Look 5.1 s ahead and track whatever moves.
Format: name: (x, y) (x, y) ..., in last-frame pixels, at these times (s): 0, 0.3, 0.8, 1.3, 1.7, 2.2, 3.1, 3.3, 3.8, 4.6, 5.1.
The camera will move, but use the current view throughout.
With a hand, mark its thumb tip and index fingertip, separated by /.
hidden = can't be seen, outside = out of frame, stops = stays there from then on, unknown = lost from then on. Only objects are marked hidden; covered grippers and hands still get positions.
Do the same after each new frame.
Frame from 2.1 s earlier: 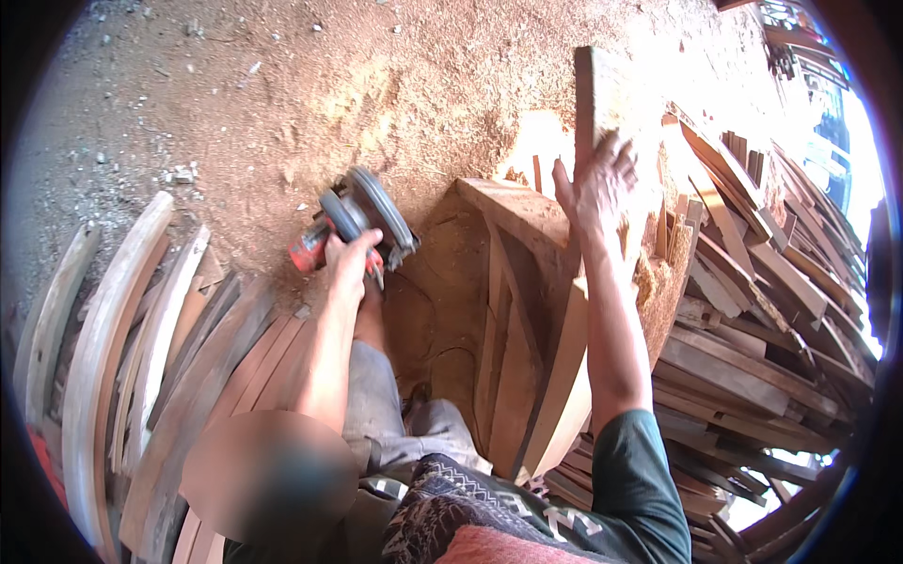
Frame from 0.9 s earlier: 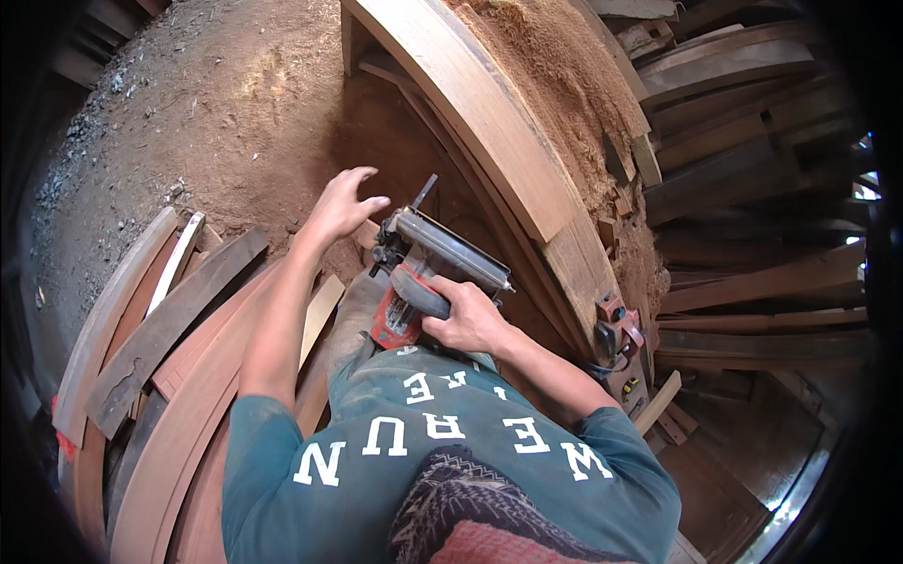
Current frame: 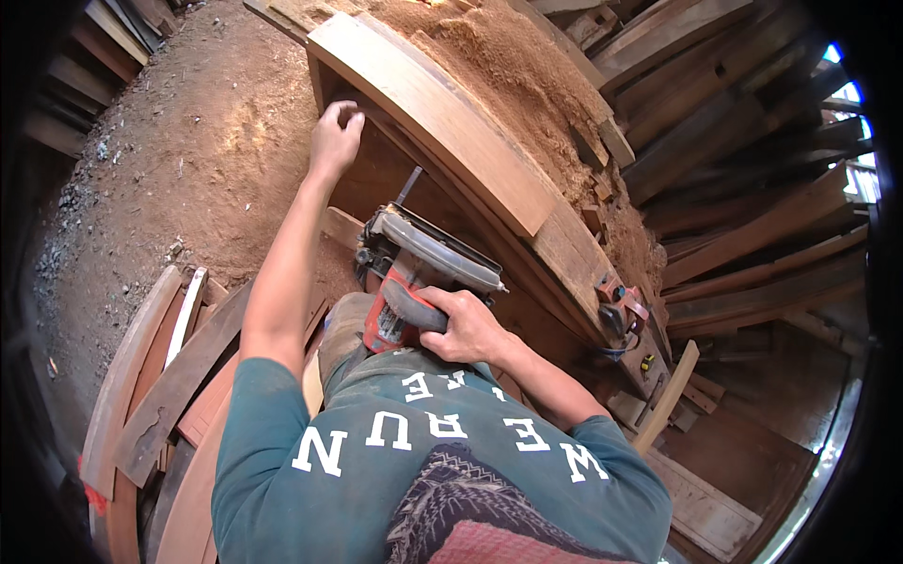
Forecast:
red and grey circular saw: (420, 268) (414, 260) (491, 262) (542, 260) (538, 260) (539, 262) (538, 268) (542, 273) (547, 267) stops
left hand: (357, 114)/(351, 106) (364, 236)/(354, 226) (433, 256)/(416, 255) (488, 245)/(468, 250) (481, 243)/(460, 257) (489, 249)/(473, 249) (469, 275)/(467, 257) (466, 288)/(469, 262) (479, 271)/(477, 254) (470, 283)/(481, 251) (467, 286)/(477, 252)
right hand: (428, 333)/(413, 300) (431, 312)/(416, 280) (516, 324)/(502, 298) (563, 319)/(554, 297) (563, 318)/(555, 298) (560, 315)/(551, 292) (571, 304)/(562, 283) (574, 307)/(567, 286) (578, 311)/(571, 287) stops

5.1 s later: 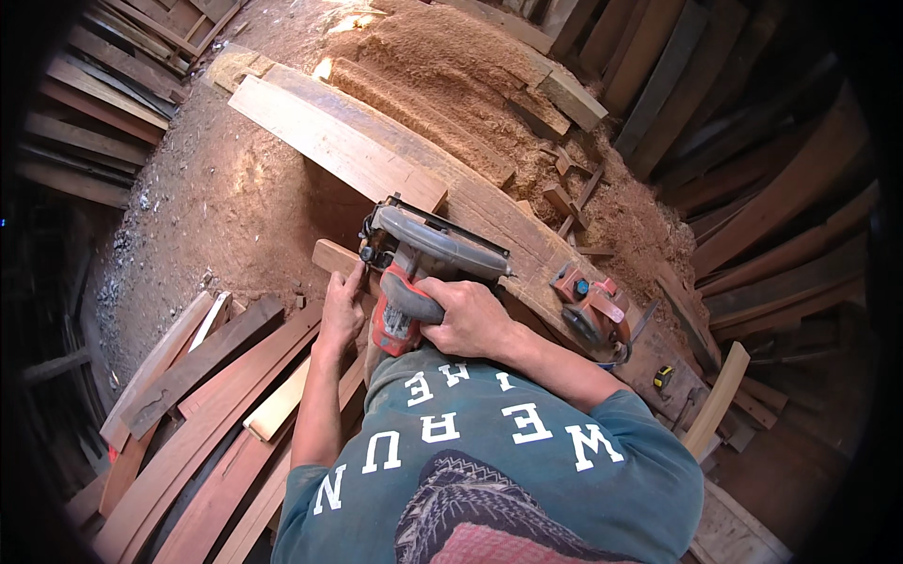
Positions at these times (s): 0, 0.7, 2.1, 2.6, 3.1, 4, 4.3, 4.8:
red and grey circular saw: (422, 264) (422, 261) (428, 253) (431, 248) (431, 248) (428, 248) (406, 245) (376, 243)
left hand: (358, 295)/(362, 261) (369, 272)/(367, 256) (379, 262)/(367, 258) (394, 240)/(377, 239) (396, 242)/(378, 237) (389, 246)/(378, 237) (369, 244)/(359, 237) (347, 244)/(339, 233)
right hand: (425, 325)/(418, 294) (422, 323)/(418, 292) (428, 316)/(420, 286) (431, 304)/(425, 274) (430, 303)/(423, 275) (417, 293)/(417, 270) (390, 290)/(389, 269) (355, 290)/(358, 269)

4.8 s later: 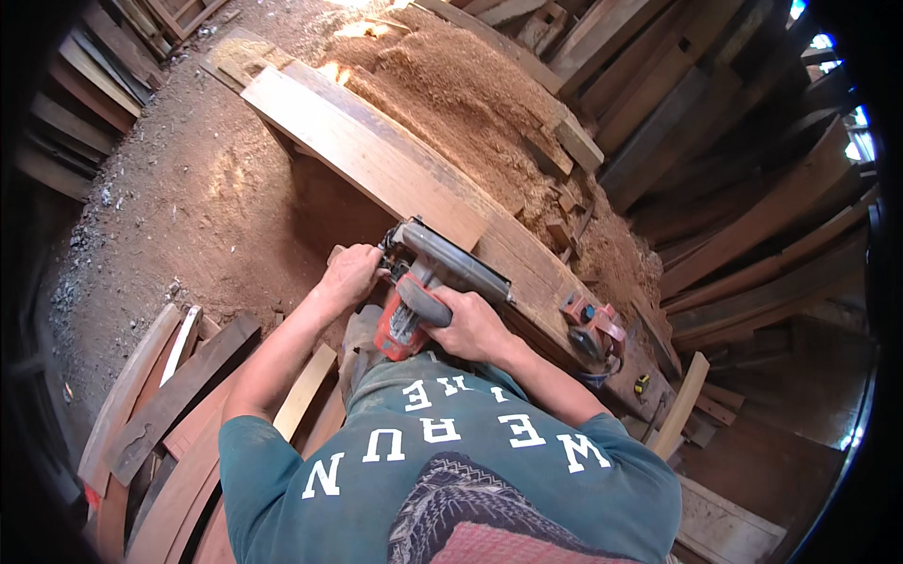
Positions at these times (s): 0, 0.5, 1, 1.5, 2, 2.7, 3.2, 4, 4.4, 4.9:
red and grey circular saw: (430, 276) (476, 279) (459, 284) (422, 302) (393, 323) (379, 318) (390, 308) (434, 290) (491, 270) (482, 262)
left hand: (384, 273)/(375, 261) (409, 291)/(408, 293) (435, 326)/(438, 326) (411, 321)/(427, 315) (390, 329)/(387, 331) (367, 330)/(364, 333) (345, 325)/(371, 305) (352, 324)/(343, 319) (429, 290)/(429, 306) (419, 280)/(419, 292)
right hand: (426, 325)/(425, 304) (503, 317)/(496, 293) (494, 334)/(486, 315) (461, 366)/(438, 338) (460, 338)/(458, 282) (442, 324)/(437, 273) (361, 339)/(364, 319) (445, 325)/(440, 303) (516, 295)/(512, 275) (514, 287)/(512, 274)

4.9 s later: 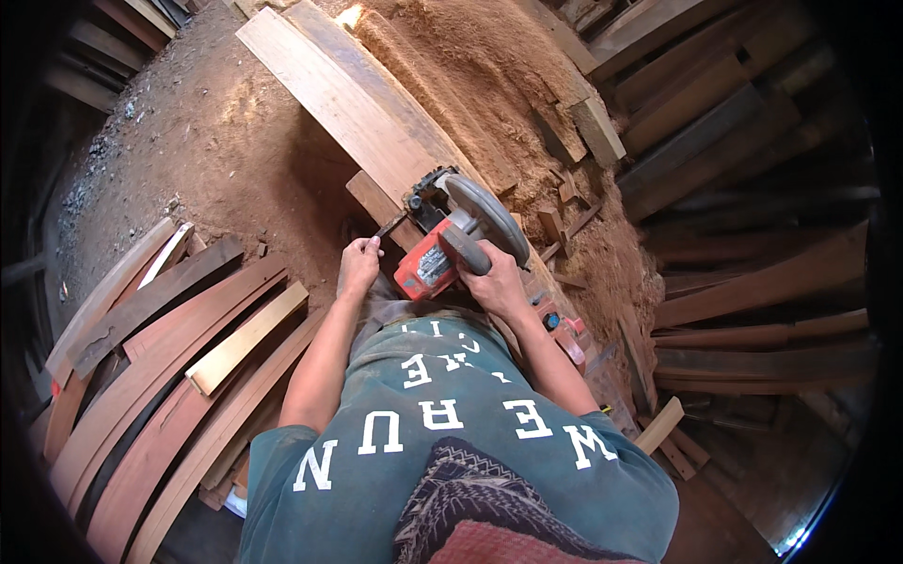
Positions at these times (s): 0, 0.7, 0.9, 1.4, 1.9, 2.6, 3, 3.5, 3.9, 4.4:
red and grey circular saw: (456, 231) (467, 252) (465, 260) (471, 269) (477, 273) (489, 277) stops
long pale wooden plank: (343, 113) (330, 96) (340, 94) (344, 112) (343, 118) (352, 113) (361, 112) (358, 111) (369, 106) (354, 112)
small flat wood block: (515, 223) (515, 223) (515, 223) (515, 223) (515, 223) (515, 223) (515, 223) (501, 220) (538, 146) (450, 166)
left hand: (375, 236)/(376, 248) (395, 118)/(329, 111) (402, 126)/(335, 113) (381, 115)/(319, 102) (373, 113)/(308, 106) (368, 167)/(372, 181) (373, 180)/(383, 202) (374, 187)/(374, 200) (380, 171)/(378, 183) (384, 183)/(374, 198)
right hand: (459, 265)/(463, 250) (472, 289)/(475, 265) (473, 300)/(475, 275) (473, 304)/(478, 279) (488, 304)/(489, 282) (512, 323)/(506, 295) (516, 223)/(518, 214) (497, 234)/(506, 224) (544, 155)/(558, 147) (454, 187)/(451, 185)

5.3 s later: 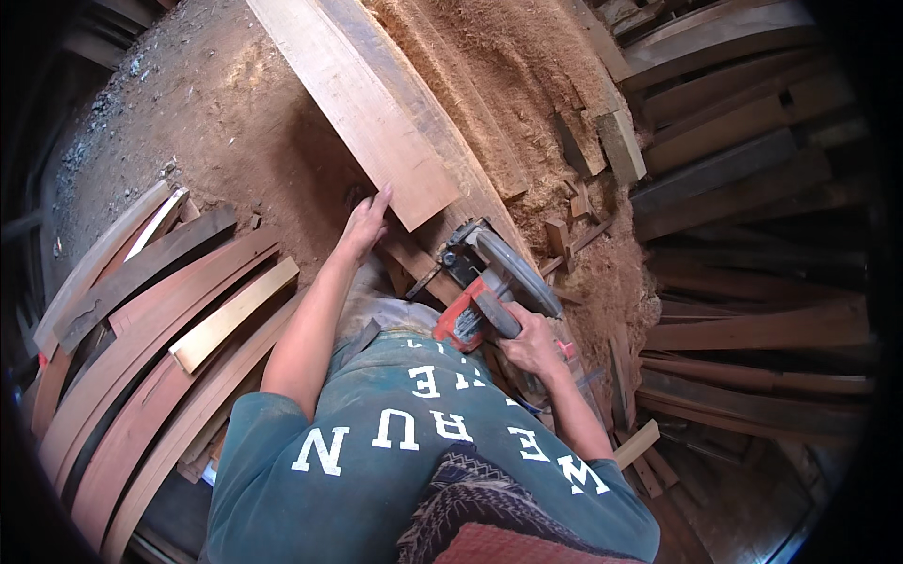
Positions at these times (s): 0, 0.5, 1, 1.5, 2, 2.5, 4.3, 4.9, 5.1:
red and grey circular saw: (485, 282) (499, 295) (494, 286) (458, 264) (446, 252) (438, 239) (388, 192) (373, 169) (370, 162)
left hand: (389, 187)/(379, 196) (397, 179)/(400, 180) (391, 185)/(390, 189) (344, 218)/(342, 216) (365, 240)/(368, 246) (355, 226)/(357, 233) (316, 184)/(314, 190) (302, 165)/(301, 171) (299, 159)/(298, 165)
right hand: (500, 335)/(496, 311) (510, 356)/(502, 326) (507, 349)/(498, 321) (451, 316)/(459, 288) (443, 300)/(452, 285) (433, 282)/(441, 269) (375, 232)/(386, 211) (361, 208)/(369, 190) (356, 199)/(364, 183)

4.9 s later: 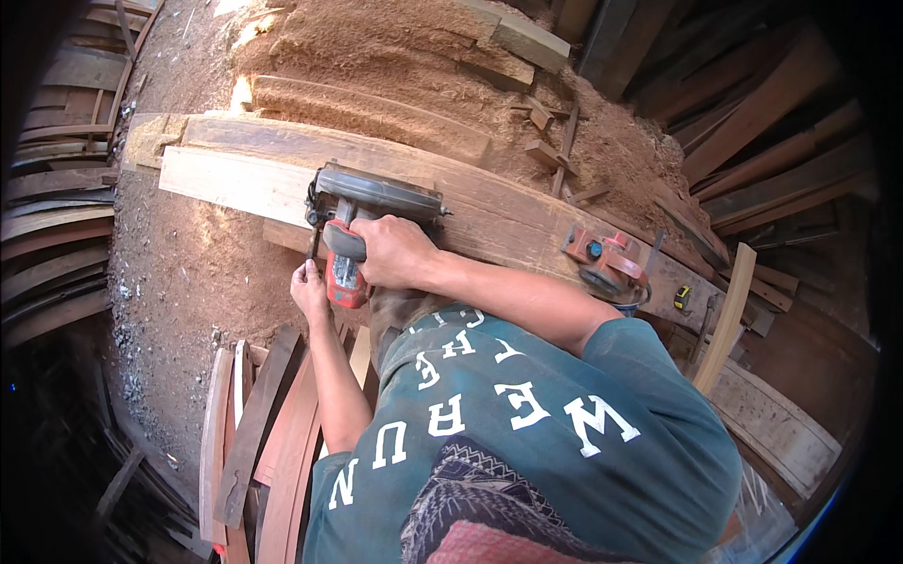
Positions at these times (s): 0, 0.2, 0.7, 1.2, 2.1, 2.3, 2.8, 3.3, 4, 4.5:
red and grey circular saw: (361, 220) (354, 217) (339, 214) (324, 208) (308, 197) (304, 195) (297, 191) (286, 188) (270, 183) (235, 189)
left hand: (308, 259)/(312, 263) (302, 257)/(306, 261) (290, 253)/(296, 257) (280, 248)/(285, 253) (277, 237)/(281, 243) (273, 236)/(277, 241) (266, 233)/(270, 237) (257, 230)/(261, 234) (244, 226)/(251, 230) (356, 241)/(362, 222)
right hand: (367, 263)/(362, 245) (358, 260)/(354, 244) (338, 255)/(336, 238) (317, 245)/(315, 229) (294, 224)/(297, 212) (289, 222)/(292, 211) (279, 219)/(280, 207) (265, 215)/(264, 205) (249, 208)/(250, 198) (236, 206)/(243, 197)

